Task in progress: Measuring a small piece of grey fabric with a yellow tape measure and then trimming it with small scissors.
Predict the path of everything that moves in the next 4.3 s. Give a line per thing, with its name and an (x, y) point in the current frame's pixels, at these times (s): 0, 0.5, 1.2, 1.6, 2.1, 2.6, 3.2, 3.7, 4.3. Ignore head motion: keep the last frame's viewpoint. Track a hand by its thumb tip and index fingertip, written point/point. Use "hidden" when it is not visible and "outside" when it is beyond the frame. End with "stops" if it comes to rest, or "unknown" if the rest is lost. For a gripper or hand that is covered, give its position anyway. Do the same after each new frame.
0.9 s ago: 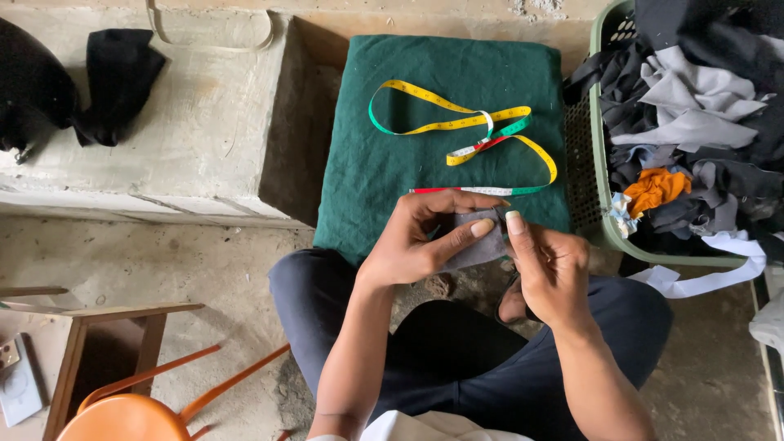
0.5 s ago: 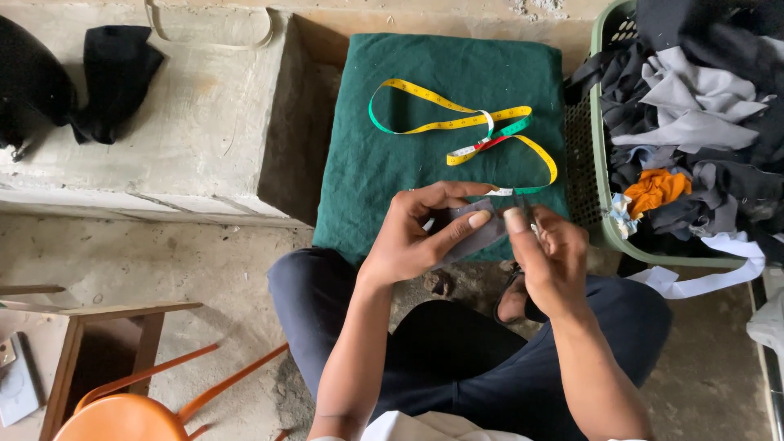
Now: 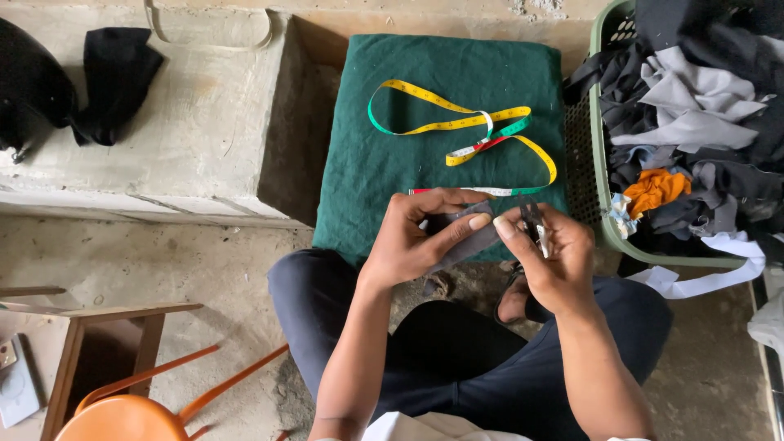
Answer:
small grey fabric piece: (467, 235) (461, 244) (474, 225) (461, 185) (453, 189) (427, 230) (399, 194) (389, 167) (391, 166)
small thread scissors: (537, 229) (540, 230) (555, 184) (533, 229) (513, 246) (507, 192) (496, 162) (465, 150) (463, 158)
left hand: (487, 220)/(489, 196) (482, 233)/(476, 226) (478, 243)/(480, 239) (463, 194)/(463, 155) (442, 181)/(435, 143) (429, 210)/(441, 195) (383, 200)/(373, 172) (348, 156)/(342, 143) (352, 154)/(343, 143)
right hand: (490, 224)/(496, 225) (494, 223)/(503, 230) (519, 181)/(521, 184) (491, 226)/(502, 247) (479, 249)/(492, 262) (469, 195)/(494, 212) (446, 170)/(483, 185) (427, 158)/(454, 171) (435, 169)/(454, 177)

